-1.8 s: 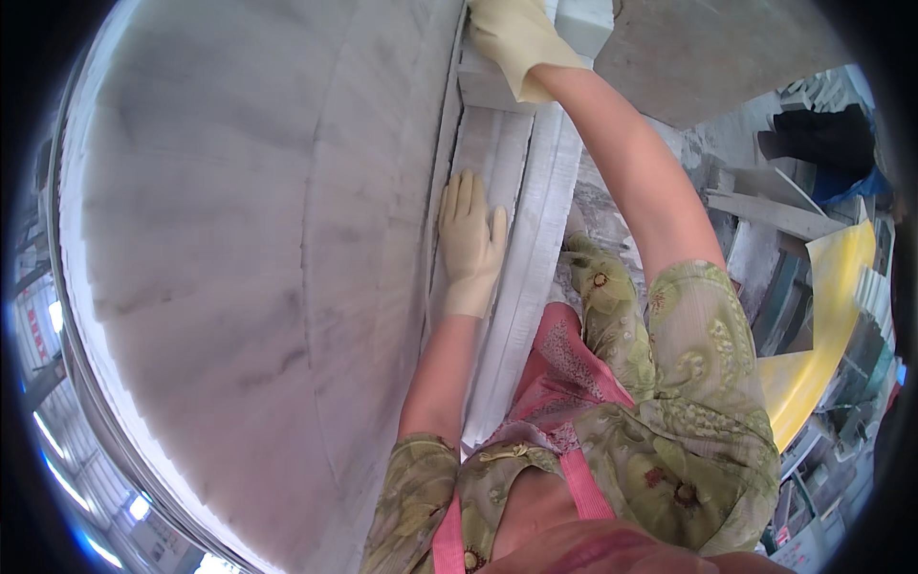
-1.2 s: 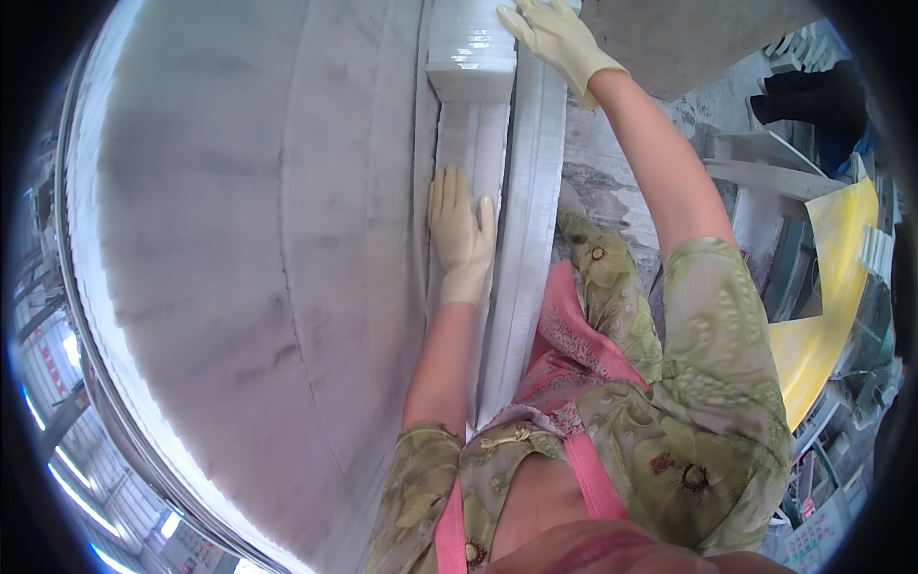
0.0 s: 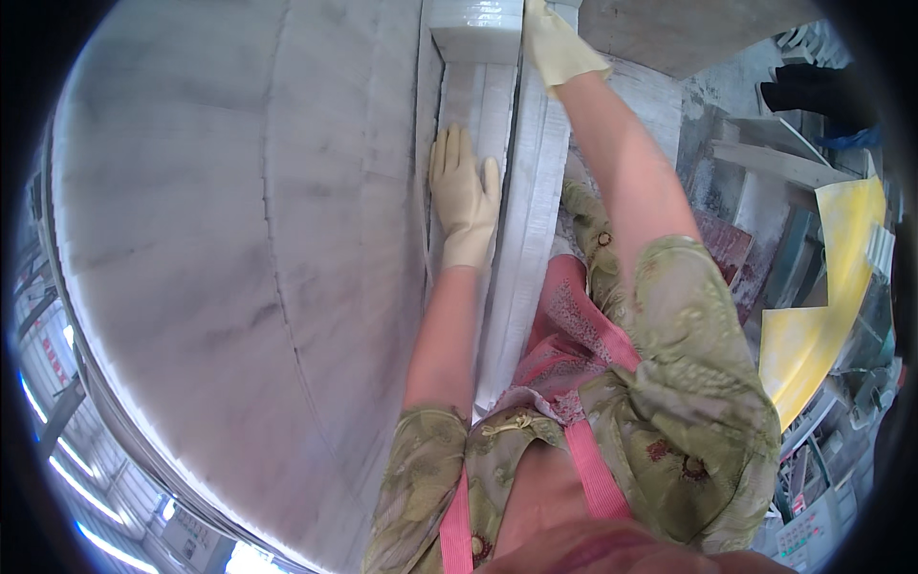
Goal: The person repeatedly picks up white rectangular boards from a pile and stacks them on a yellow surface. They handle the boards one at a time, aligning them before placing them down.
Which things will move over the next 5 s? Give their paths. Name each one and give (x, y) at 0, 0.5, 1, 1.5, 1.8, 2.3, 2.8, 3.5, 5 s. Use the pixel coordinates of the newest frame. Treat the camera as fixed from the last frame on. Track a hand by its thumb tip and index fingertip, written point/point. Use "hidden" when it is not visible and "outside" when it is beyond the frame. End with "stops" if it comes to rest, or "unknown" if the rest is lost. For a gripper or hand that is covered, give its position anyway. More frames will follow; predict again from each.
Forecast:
left hand: (489, 157)/(464, 130) (491, 165)/(463, 136) (486, 165)/(460, 136) (447, 268)/(425, 245) (420, 388)/(424, 366) (547, 420)/(549, 411) (709, 501)/(693, 501) (750, 483)/(746, 480) (760, 421)/(766, 420)
right hand: outside outside outside (661, 339)/(655, 335) (654, 371)/(646, 374) (658, 419)/(650, 415) (673, 457)/(668, 449) (727, 462)/(725, 455) (792, 428)/(808, 424)

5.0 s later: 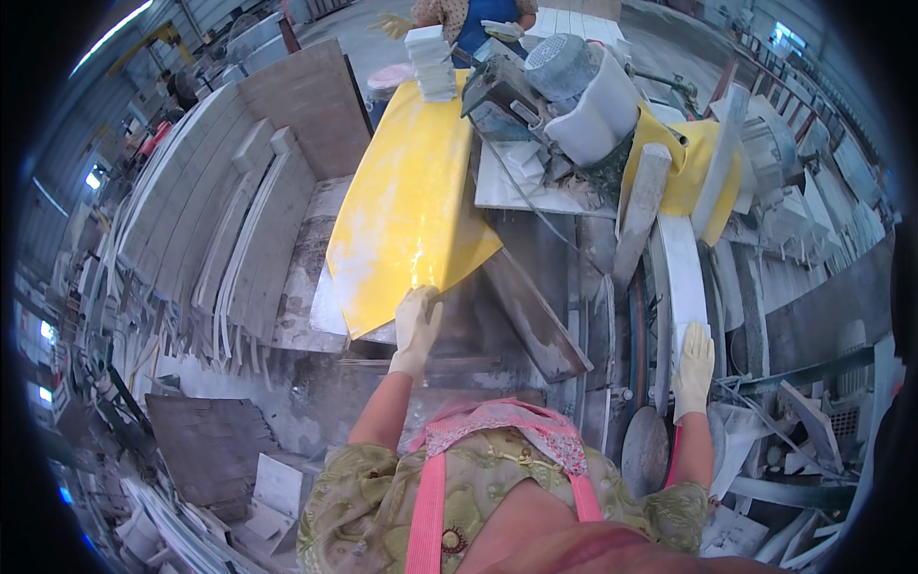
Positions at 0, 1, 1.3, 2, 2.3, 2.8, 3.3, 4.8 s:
small white rectangular board: hidden hidden hidden hidden hidden hidden (666, 290) (377, 288)
left hand: (439, 305)/(434, 290) (439, 302)/(428, 286) (439, 302)/(428, 286) (439, 301)/(429, 286) (439, 304)/(429, 290) (441, 302)/(431, 288) (452, 300)/(439, 284) (378, 279)/(369, 273)

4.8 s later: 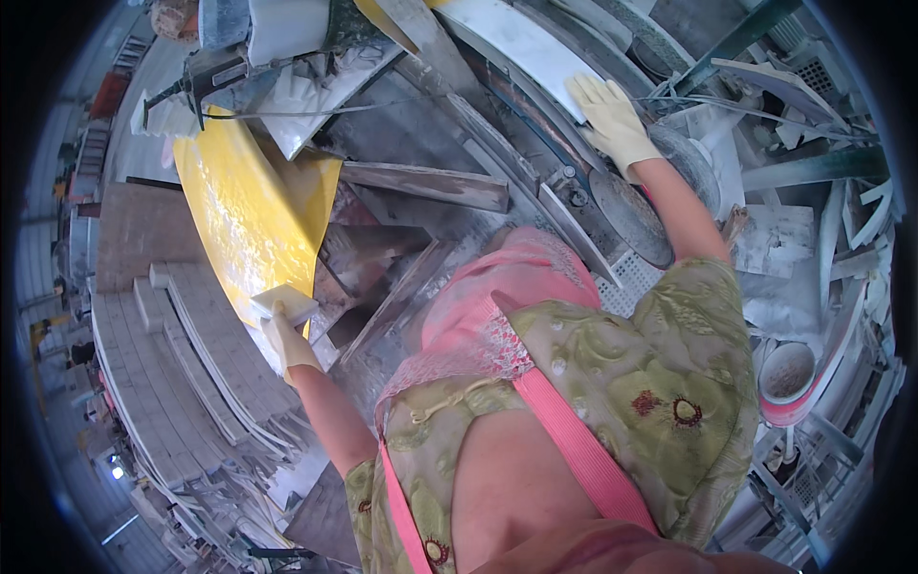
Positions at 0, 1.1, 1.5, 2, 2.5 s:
small white rectangular board: (284, 304) (267, 317) (260, 288) (264, 282) (268, 270)
small white rectangular board: (577, 95) (538, 39) (304, 207) (273, 266) (269, 264)
left hand: (275, 300)/(271, 300) (288, 298)/(288, 306) (272, 280)/(276, 286) (263, 273)/(276, 279) (279, 264)/(268, 274)
right hand: (589, 124)/(571, 83) (539, 48)/(548, 36) (309, 204)/(314, 191) (280, 288)/(280, 251) (332, 238)/(329, 220)

